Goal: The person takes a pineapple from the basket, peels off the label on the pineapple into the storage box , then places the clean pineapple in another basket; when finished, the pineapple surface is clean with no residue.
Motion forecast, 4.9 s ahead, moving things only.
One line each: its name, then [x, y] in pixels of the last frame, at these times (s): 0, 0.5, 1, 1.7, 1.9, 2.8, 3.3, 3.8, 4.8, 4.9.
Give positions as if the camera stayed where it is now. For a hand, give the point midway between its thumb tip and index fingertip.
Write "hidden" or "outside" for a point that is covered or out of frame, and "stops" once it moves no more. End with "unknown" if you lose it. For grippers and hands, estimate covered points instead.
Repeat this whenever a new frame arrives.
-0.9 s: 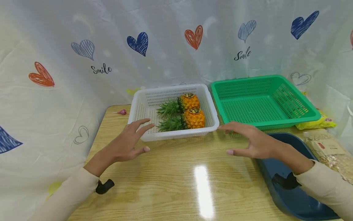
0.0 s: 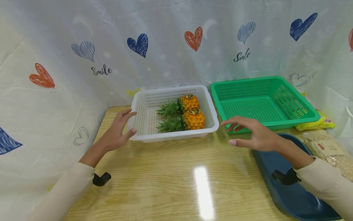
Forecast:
right hand: [226, 133] [222, 126] [214, 115] [200, 101] [197, 98] [188, 92] [184, 95] [184, 98] [184, 102] [183, 103]

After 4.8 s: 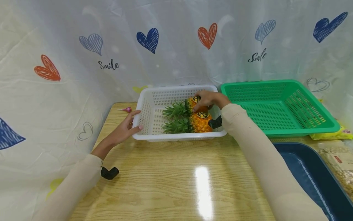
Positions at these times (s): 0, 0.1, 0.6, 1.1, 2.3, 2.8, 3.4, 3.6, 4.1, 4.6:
small pineapple with green crown: [191, 106] [191, 106] [191, 105] [192, 101] [195, 90] [199, 93] [210, 108] [212, 114] [214, 129] [218, 149]
round black and yellow label: [197, 99] [197, 99] [197, 98] [199, 94] [208, 83] [212, 86] [225, 102] [228, 108] [231, 124] [235, 144]
right hand: [192, 102] [192, 103] [191, 103] [192, 98] [197, 86] [201, 88] [212, 103] [215, 110] [217, 126] [219, 145]

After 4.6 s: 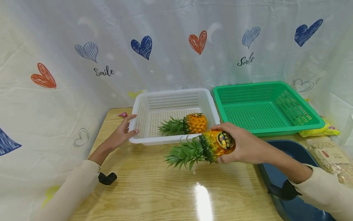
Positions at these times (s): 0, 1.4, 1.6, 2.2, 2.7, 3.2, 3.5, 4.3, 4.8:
small pineapple with green crown: [210, 147] [205, 161] stops
round black and yellow label: [226, 141] [218, 157] [219, 156] [219, 155] stops
left hand: [136, 122] [136, 122] [136, 122] [133, 119] [129, 115] [158, 135] [174, 150] [194, 159] [193, 159]
right hand: [212, 143] [209, 159] [209, 158] [209, 158] stops

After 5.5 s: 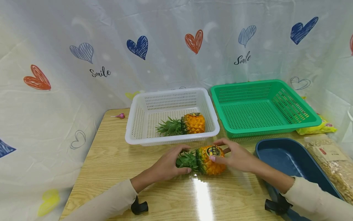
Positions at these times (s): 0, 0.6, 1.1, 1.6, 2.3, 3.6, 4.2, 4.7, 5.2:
round black and yellow label: [214, 152] [214, 153] [214, 154] [214, 153] [214, 152] [236, 154] [258, 155] [269, 153] [268, 156]
right hand: [210, 151] [212, 151] [215, 151] [216, 150] [217, 151] [240, 151] [260, 149] [270, 147] [268, 150]

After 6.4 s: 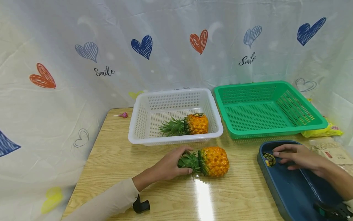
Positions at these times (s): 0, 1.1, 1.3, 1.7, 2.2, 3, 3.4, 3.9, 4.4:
right hand: [274, 152] [244, 149] [237, 149] [222, 147] [212, 143] [207, 151] [206, 157] [205, 158] [206, 160]

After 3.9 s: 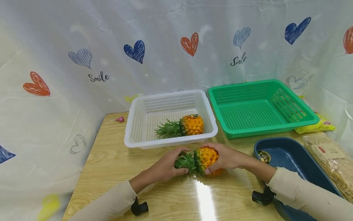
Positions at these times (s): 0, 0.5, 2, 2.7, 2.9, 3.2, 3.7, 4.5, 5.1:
small pineapple with green crown: [202, 161] [202, 162] [220, 157] [232, 146] [236, 144] [239, 139] [246, 124] [251, 111] [256, 105]
left hand: [189, 160] [189, 160] [178, 154] [166, 145] [163, 142] [160, 139] [161, 142] stops
right hand: [201, 159] [202, 161] [222, 154] [235, 142] [237, 140] [241, 135] [246, 120] [253, 108] [257, 102]

